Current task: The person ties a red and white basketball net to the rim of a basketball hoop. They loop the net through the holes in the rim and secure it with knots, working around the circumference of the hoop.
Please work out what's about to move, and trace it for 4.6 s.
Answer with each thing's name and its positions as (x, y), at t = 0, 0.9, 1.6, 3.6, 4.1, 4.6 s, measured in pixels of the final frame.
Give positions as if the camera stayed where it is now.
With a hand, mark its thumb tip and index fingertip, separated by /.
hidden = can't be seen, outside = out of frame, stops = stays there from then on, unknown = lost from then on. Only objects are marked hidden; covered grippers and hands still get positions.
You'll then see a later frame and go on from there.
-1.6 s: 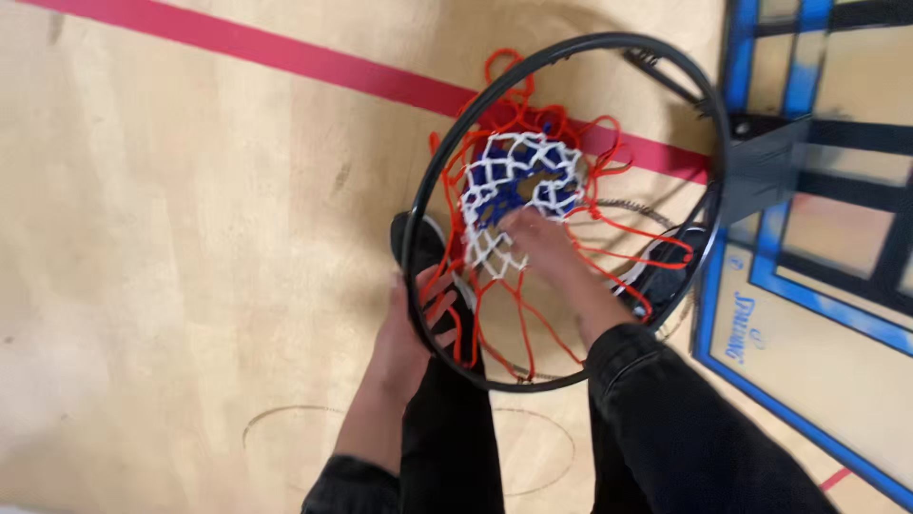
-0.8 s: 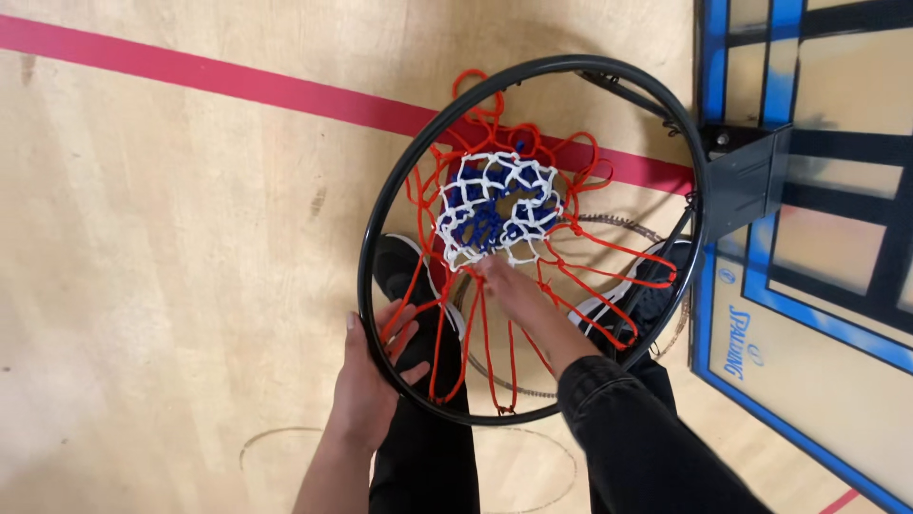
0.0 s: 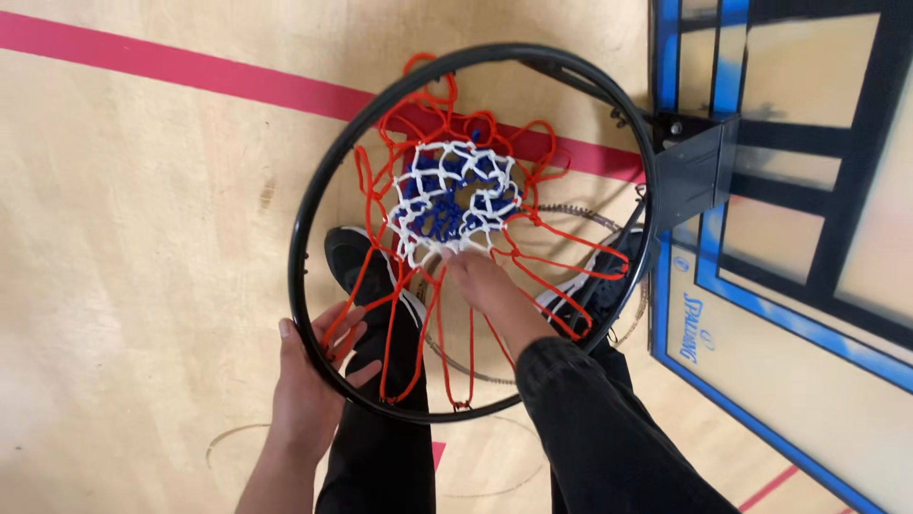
right hand: (442, 249)/(454, 255) (464, 245)/(477, 256) (467, 249)/(479, 234) (318, 275)/(325, 225) (334, 269)/(348, 243) (284, 307)/(304, 279)

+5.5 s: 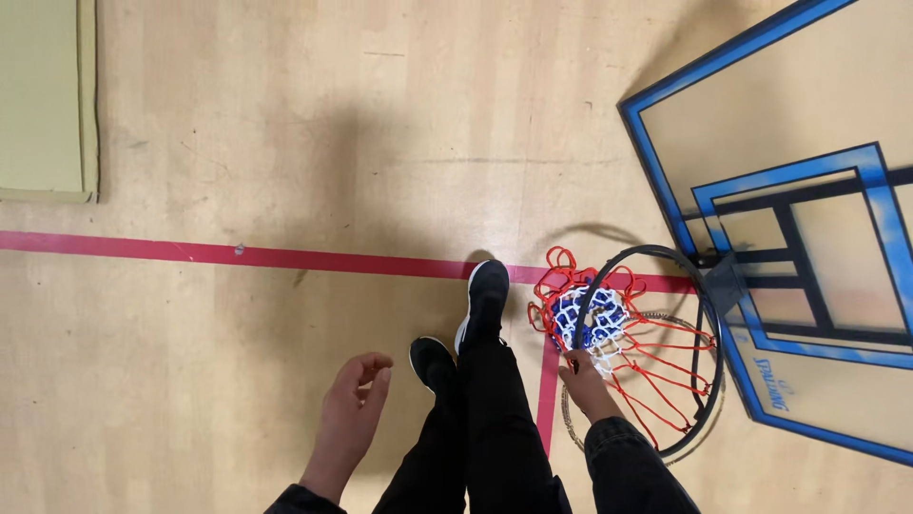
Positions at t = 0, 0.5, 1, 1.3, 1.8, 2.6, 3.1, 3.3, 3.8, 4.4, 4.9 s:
left hand: (384, 371)/(387, 358) (462, 295)/(471, 284) (553, 211)/(556, 210) (618, 191)/(620, 194) (664, 210)/(661, 211) (665, 260)/(664, 265) (669, 325)/(668, 329) (683, 333)/(676, 337) (721, 300)/(710, 306) (708, 343)/(692, 344) (618, 331)/(607, 327)
right hand: (563, 367)/(564, 356) (564, 363)/(585, 351) (559, 358)/(573, 345) (552, 363)/(561, 355) (525, 365)/(529, 366) (546, 346)/(551, 344) (548, 345)/(542, 337) (553, 345)/(545, 335) (543, 332)/(537, 330) (557, 330)/(545, 331) (583, 342)/(571, 340)

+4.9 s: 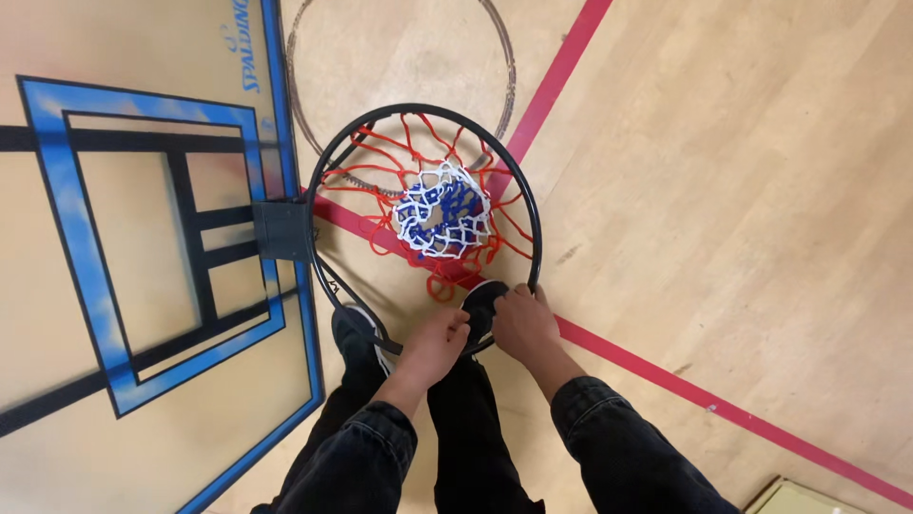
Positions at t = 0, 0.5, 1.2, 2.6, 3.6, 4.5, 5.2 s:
red, white and blue basketball net: (441, 210) (441, 210) (441, 210) (445, 206) (450, 213) (458, 218) (459, 215)
left hand: (465, 328)/(466, 319) (493, 319)/(490, 308) (477, 309)/(471, 290) (495, 272)/(488, 255) (499, 305)/(506, 301) (508, 305)/(513, 298) (508, 313)/(517, 308)
right hand: (500, 320)/(506, 314) (517, 281)/(509, 283) (515, 310)/(541, 288) (503, 326)/(511, 308) (511, 328)/(520, 312) (517, 320)/(518, 308) (518, 316)/(518, 310)

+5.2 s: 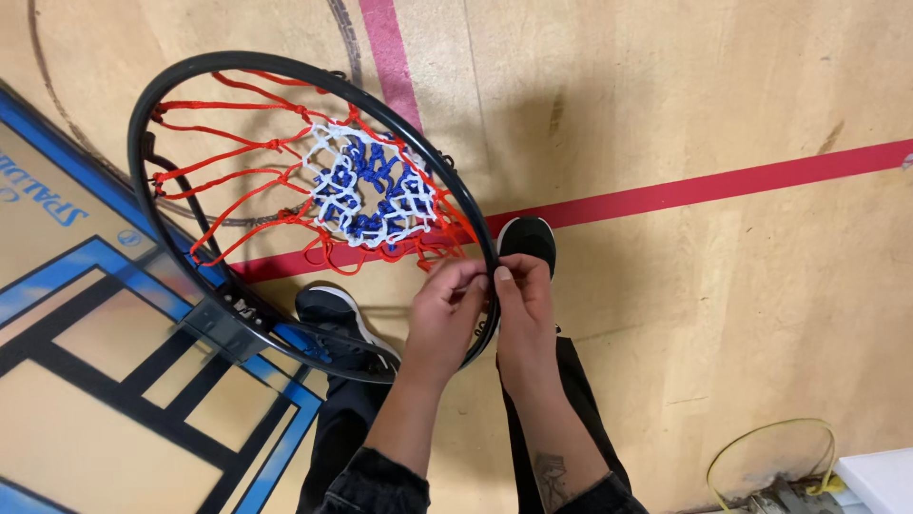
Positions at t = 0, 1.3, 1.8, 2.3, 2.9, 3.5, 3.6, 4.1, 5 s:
red, white and blue basketball net: (368, 187) (362, 192) (362, 191) (359, 190) (361, 192) (360, 189) (358, 191) (350, 195) (348, 186)
left hand: (487, 282)/(494, 266) (480, 273)/(487, 264) (477, 272)/(479, 261) (475, 270)/(475, 256) (476, 268)/(467, 275) (477, 277)/(464, 298) (474, 279)/(465, 299) (468, 294)/(468, 306) (463, 278)/(462, 276)
right hand: (508, 271)/(505, 262) (499, 262)/(494, 262) (502, 259)/(499, 263) (499, 262)/(490, 271) (500, 258)/(491, 270) (498, 247)/(486, 279) (499, 245)/(484, 277) (510, 237)/(477, 270) (525, 236)/(483, 260)

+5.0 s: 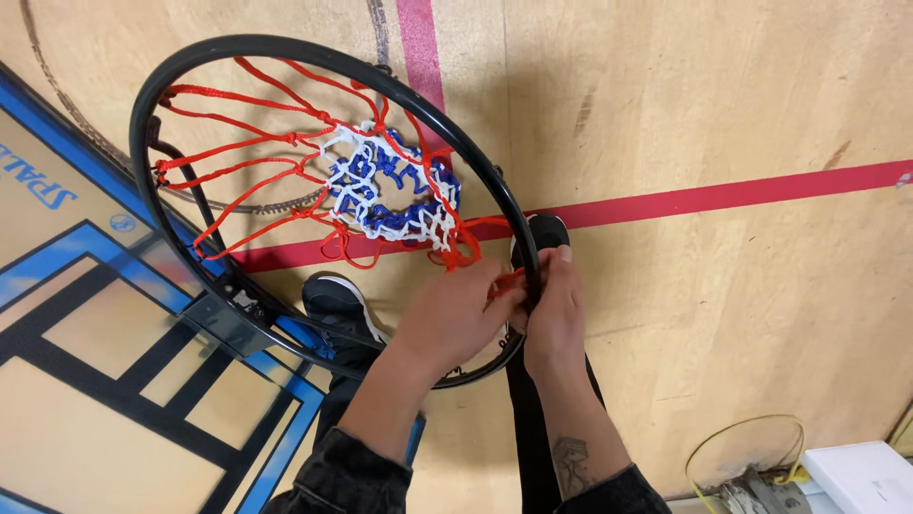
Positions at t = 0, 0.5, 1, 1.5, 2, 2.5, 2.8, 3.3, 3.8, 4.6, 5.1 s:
red, white and blue basketball net: (389, 187) (393, 191) (396, 196) (390, 179) (376, 192) (383, 179) (388, 177) (382, 176) (384, 178) (376, 177) (379, 171)
left hand: (510, 289)/(502, 284) (524, 285)/(516, 302) (516, 301)/(501, 324) (494, 280)/(488, 237) (511, 310)/(486, 343) (485, 239)/(501, 232) (475, 239)/(469, 217) (417, 241)/(414, 212) (447, 235)/(439, 242) (426, 224)/(411, 212) (414, 209)/(398, 197)

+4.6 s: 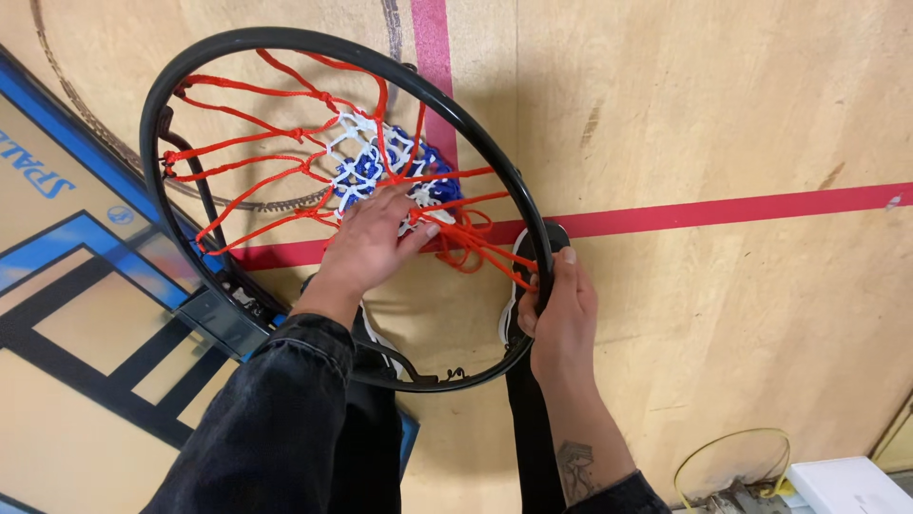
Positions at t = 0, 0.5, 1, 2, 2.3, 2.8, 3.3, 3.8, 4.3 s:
left hand: (436, 225)/(420, 212) (421, 210)/(406, 197) (407, 227)/(424, 197) (441, 202)/(415, 146) (429, 192)/(421, 165) (507, 245)/(510, 219) (473, 254)/(463, 237) (449, 264)/(447, 268) (428, 297)/(421, 292)

